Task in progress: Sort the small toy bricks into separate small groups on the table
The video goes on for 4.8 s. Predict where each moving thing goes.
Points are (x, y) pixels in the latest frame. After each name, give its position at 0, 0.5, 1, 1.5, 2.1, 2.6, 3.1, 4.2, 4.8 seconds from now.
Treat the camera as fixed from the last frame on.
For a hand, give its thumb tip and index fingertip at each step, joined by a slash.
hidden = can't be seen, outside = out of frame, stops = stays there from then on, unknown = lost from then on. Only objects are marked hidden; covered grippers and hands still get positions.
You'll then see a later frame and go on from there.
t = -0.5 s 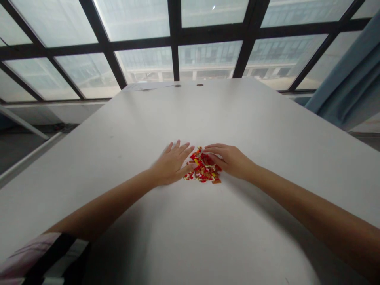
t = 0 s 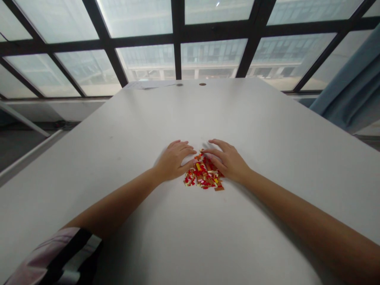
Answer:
tiny tan toy brick: hidden (201, 150) (191, 144) (174, 136) hidden hidden hidden hidden (174, 137)
left hand: (195, 160)/(197, 155) (200, 164)/(199, 148) (195, 155)/(190, 143) (181, 144)/(172, 135) (196, 158)/(201, 146) (188, 152)/(178, 138) (190, 154)/(178, 135) (183, 148)/(175, 137) (196, 162)/(200, 161)
right hand: (209, 156)/(203, 152) (209, 153)/(203, 150) (211, 150)/(205, 149) (212, 154)/(206, 153) (216, 146)/(211, 146) (217, 148)/(212, 148) (216, 149)/(210, 147) (215, 149)/(208, 151) (214, 153)/(208, 159)

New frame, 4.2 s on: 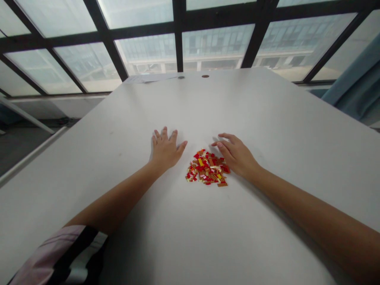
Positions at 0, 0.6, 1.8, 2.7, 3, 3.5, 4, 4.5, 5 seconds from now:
tiny red toy brick: hidden hidden (194, 149) (199, 150) (192, 147) (180, 134) stops
left hand: (185, 143)/(177, 131) (198, 157)/(202, 155) (181, 137)/(181, 137) (191, 154)/(198, 152) (188, 150)/(192, 148) (182, 145)/(179, 133) (171, 134)/(170, 127) stops
right hand: (218, 143)/(211, 146) (218, 147)/(211, 154) stops

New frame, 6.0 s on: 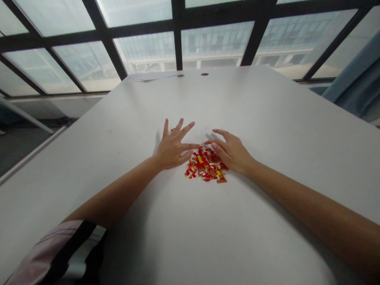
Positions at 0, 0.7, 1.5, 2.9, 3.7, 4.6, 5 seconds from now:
left hand: (191, 151)/(201, 147) (176, 137)/(178, 132) (184, 147)/(202, 145) (169, 134)/(171, 130) (179, 142)/(187, 141) (185, 148)/(198, 146) (185, 148)/(199, 148)

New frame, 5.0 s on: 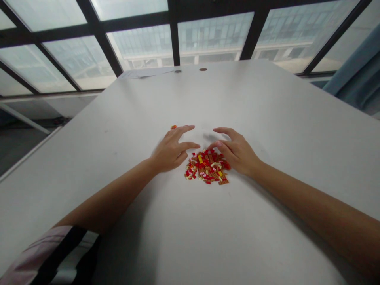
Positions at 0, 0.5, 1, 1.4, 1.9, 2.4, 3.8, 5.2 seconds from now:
tiny orange toy brick: hidden (202, 147) (197, 143) (177, 132) (177, 129) hidden hidden hidden
tiny red toy brick: hidden hidden hidden hidden hidden (193, 154) (195, 154) (188, 144)
left hand: (184, 149)/(199, 148) (185, 150)/(202, 147) (185, 150)/(196, 144) (177, 140)/(178, 131) (176, 140)/(176, 128) (182, 144)/(189, 135) (184, 150)/(194, 154) (186, 143)/(188, 144)

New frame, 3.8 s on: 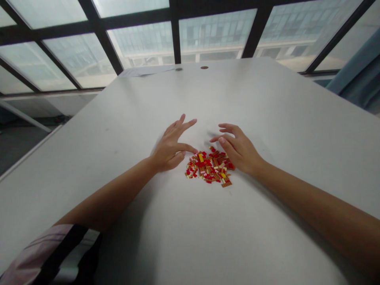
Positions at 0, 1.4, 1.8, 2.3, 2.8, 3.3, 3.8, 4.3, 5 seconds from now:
long yellow toy brick: (201, 158) (201, 158) (201, 158) (201, 158) (201, 158) (201, 158) (201, 158) (203, 154) (208, 148)
tiny red toy brick: (196, 153) (189, 143) (188, 144) (176, 128) stops
left hand: (185, 149)/(195, 152) (187, 142)/(189, 142) (186, 137)/(187, 144) (172, 130)/(173, 128) (167, 130)/(170, 128) (175, 129)/(179, 130) (187, 148)/(191, 149) (187, 149)/(190, 151) (189, 152)/(191, 152)
right hand: (220, 140)/(210, 141) (219, 141)/(210, 142) (219, 141)/(210, 143) (219, 141)/(210, 142) (219, 141)/(210, 143) (219, 141)/(210, 143) (214, 154)/(206, 157) (212, 158)/(204, 159) (213, 149)/(209, 148)

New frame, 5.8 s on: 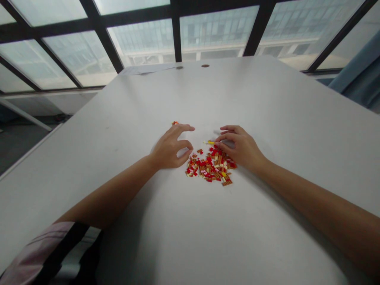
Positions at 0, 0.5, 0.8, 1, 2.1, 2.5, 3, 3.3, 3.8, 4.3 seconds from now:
long yellow toy brick: (211, 142) (203, 148) (202, 150) (203, 150) hidden hidden hidden hidden hidden hidden
tiny brown toy brick: hidden hidden hidden hidden (192, 158) (190, 159) (189, 157) (180, 140) (173, 127) (174, 126)
left hand: (190, 150)/(191, 151) (190, 149)/(191, 150) (190, 149)/(192, 150) (191, 148)/(193, 150) (186, 160)/(193, 159) (185, 159)/(191, 161) (185, 157)/(189, 159) (174, 142)/(179, 140) (171, 133)/(172, 126) (172, 133)/(174, 128)
right hand: (216, 143)/(214, 142) (217, 141)/(212, 140) (211, 149)/(204, 148) (213, 149)/(207, 147) (212, 152)/(207, 156) stops

